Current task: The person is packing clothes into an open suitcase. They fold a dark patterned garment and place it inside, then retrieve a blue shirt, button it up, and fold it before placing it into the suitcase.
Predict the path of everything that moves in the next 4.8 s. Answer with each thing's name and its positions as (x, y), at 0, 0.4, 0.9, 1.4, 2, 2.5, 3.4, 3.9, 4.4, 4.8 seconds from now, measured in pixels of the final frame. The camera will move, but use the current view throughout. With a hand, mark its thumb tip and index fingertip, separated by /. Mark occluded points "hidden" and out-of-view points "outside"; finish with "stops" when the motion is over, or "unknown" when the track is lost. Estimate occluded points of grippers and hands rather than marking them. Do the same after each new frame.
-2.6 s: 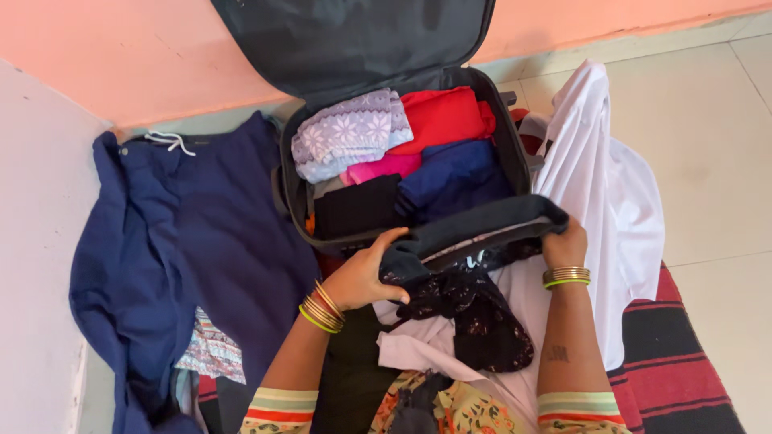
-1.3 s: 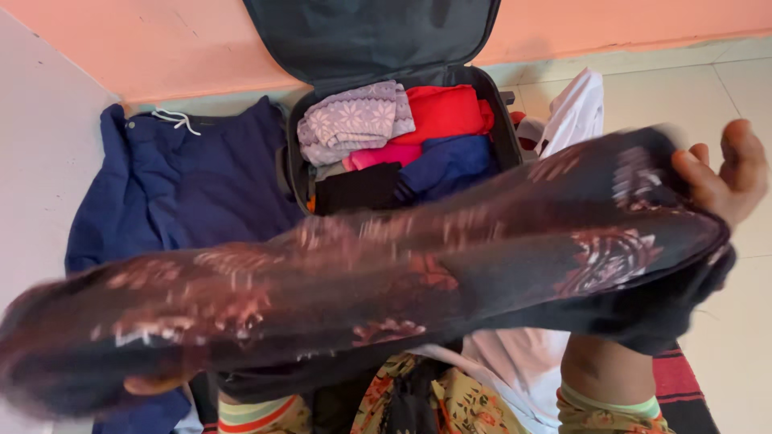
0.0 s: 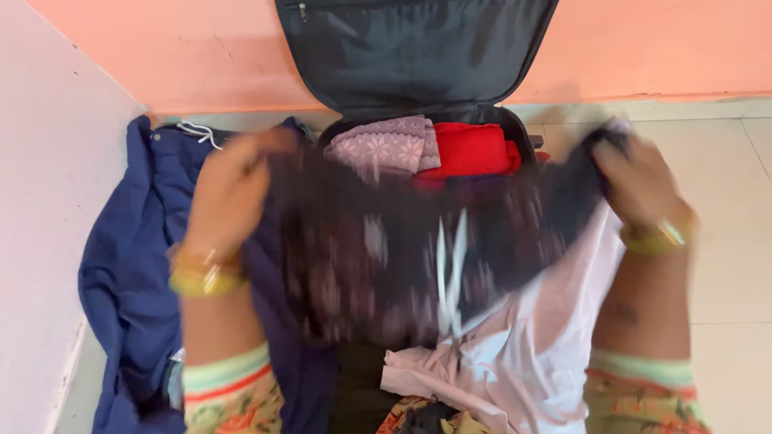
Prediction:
black patterned drawstring pants: (422, 247) (397, 182) (393, 165) (396, 174) (394, 186) (397, 183) (402, 181) (403, 181) stops
left hand: (270, 177)/(275, 148) (306, 215)/(280, 194) (321, 225)/(307, 220) (311, 225)/(312, 218) (316, 224)/(314, 222) (317, 222)/(315, 219) (316, 220)/(312, 217) (326, 222)/(318, 216) (460, 338)/(464, 314) (445, 342)/(450, 318)
right hand: (596, 162)/(584, 158) (553, 244)/(546, 249) (467, 301)/(461, 300) (436, 298)/(436, 283) (447, 283)/(438, 275) (531, 253)/(532, 245) (532, 287)/(532, 281) (560, 268)/(534, 262) (501, 296)/(474, 265) (526, 300)/(524, 255)

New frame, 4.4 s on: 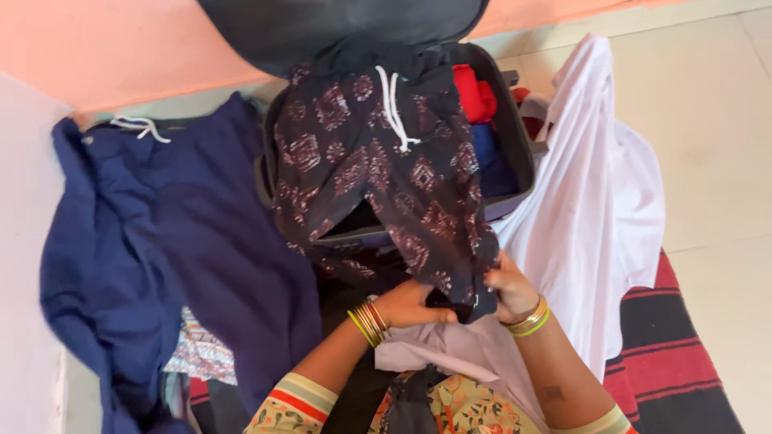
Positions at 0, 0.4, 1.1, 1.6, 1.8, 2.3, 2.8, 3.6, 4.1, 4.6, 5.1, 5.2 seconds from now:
left hand: (453, 317)/(456, 289) (441, 316)/(445, 290) (428, 366)/(463, 307) (414, 281)/(413, 228) (413, 268)/(406, 226) (423, 301)/(422, 284) (298, 220)/(269, 206) (282, 225)/(281, 223) (346, 272)/(342, 202) (354, 252)/(338, 195) (292, 249)/(283, 203) (289, 252)/(281, 211)
right hand: (490, 271)/(460, 240) (518, 269)/(513, 221) (510, 248)/(498, 249) (442, 290)/(435, 282) (471, 276)/(468, 282) (472, 333)/(474, 335) (491, 232)/(500, 221) (541, 217)/(529, 215) (463, 254)/(466, 246) (411, 298)/(410, 292) (421, 307)/(410, 309) (408, 319)/(400, 316)

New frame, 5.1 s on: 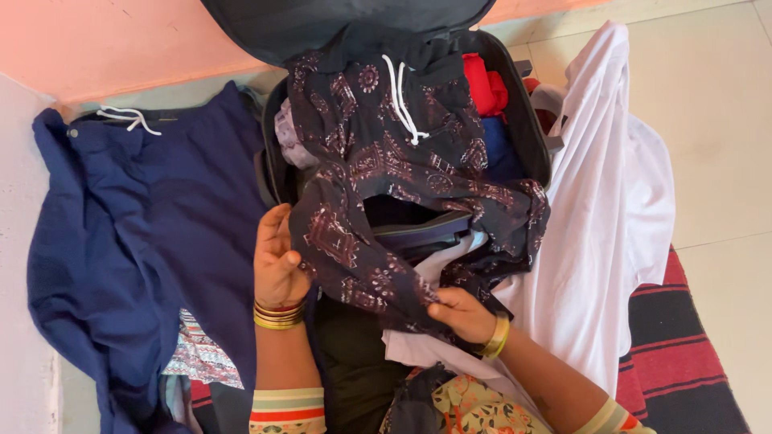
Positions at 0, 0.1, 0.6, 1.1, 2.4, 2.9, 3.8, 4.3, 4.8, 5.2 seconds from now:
black patterned drawstring pants: (391, 154) (392, 153) (392, 154) (391, 154) (396, 159) (397, 157) (394, 169) (387, 204) (388, 199) (403, 203)
left hand: (301, 252)/(290, 205) (298, 255)/(288, 212) (268, 231)/(261, 207) (239, 226)/(230, 199) (355, 214)/(328, 204) (301, 203)/(298, 202) (225, 232)/(207, 214) (228, 227)/(228, 225) (292, 209)/(281, 214) (273, 241)/(270, 244)
right hand: (429, 309)/(417, 311) (417, 321)/(407, 317) (431, 300)/(423, 286) (435, 310)/(428, 301) (521, 226)/(520, 225) (585, 232)/(557, 214) (590, 247)/(590, 229) (551, 245)/(543, 230) (495, 226)/(502, 219) (579, 213)/(564, 201)

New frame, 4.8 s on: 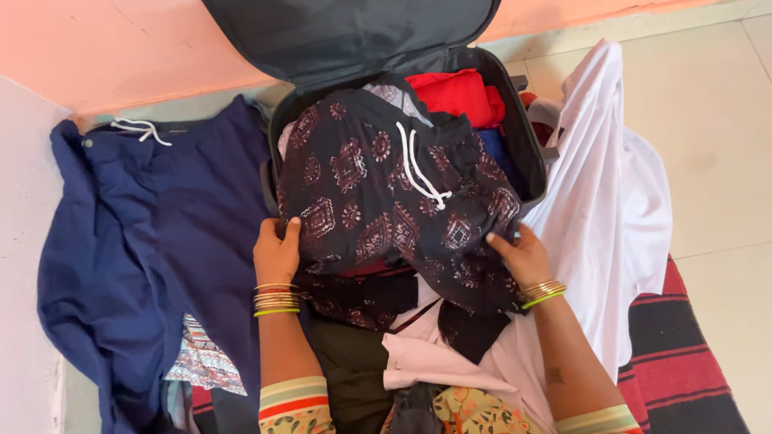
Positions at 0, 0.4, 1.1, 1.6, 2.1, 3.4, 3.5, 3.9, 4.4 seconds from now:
black patterned drawstring pants: (388, 211) (403, 215) (414, 236) (418, 239) (421, 265) (435, 305) (439, 313) (430, 316) (423, 317)
left hand: (294, 220)/(282, 225) (274, 251)/(271, 254) (301, 227)/(289, 228) (293, 238)/(293, 222) (322, 237)/(297, 240) (368, 331)/(384, 313) (372, 312)/(381, 297) (377, 313)/(379, 298) (392, 304)/(390, 295)
right hand: (494, 238)/(501, 231) (576, 226)/(562, 214) (543, 231)/(547, 219) (545, 231)/(535, 224) (536, 225)/(538, 215) (507, 302)/(495, 288) (498, 308)/(480, 286) (467, 302)/(465, 273) (468, 310)/(460, 290)

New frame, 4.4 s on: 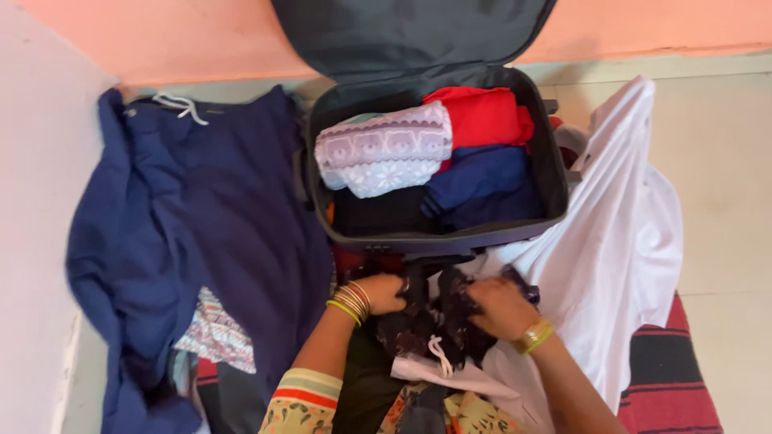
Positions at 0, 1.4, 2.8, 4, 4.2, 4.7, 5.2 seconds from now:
black patterned drawstring pants: (434, 321) (225, 391) (203, 197) (196, 199) (195, 193) (182, 181) (223, 192)
left hand: (405, 305)/(402, 296) outside/(43, 424) (258, 259)/(253, 262) (225, 209)/(222, 216) (242, 204)/(226, 200) (217, 181)/(211, 181) (308, 168)/(318, 172)
right hand: (480, 318)/(474, 298) (370, 377)/(362, 348) (446, 293)/(438, 286) (504, 295)/(497, 282) (493, 295)/(486, 283) (497, 299)/(490, 285) (488, 298)/(484, 285)

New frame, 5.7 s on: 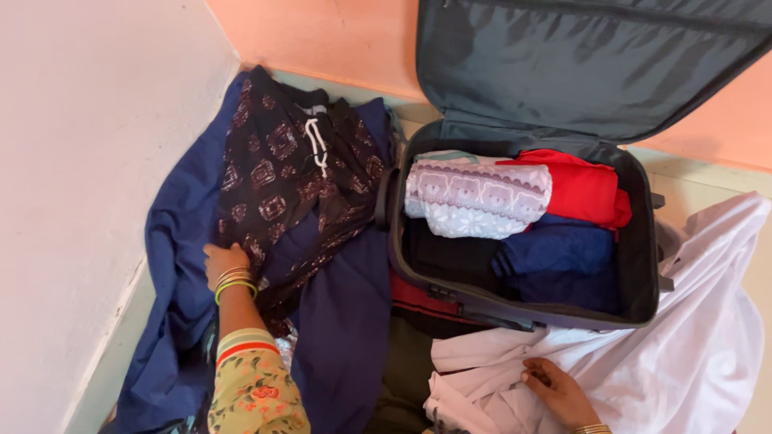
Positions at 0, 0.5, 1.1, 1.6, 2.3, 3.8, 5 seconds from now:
black patterned drawstring pants: (297, 193) (295, 196) (279, 191) (285, 186) (285, 194) (304, 194) (296, 184)
left hand: (238, 242)/(220, 248) (233, 272)/(218, 276) (124, 267)/(106, 268) (276, 316)/(260, 294) (279, 344)/(259, 316) (291, 413)/(296, 380) (84, 376)/(80, 373)

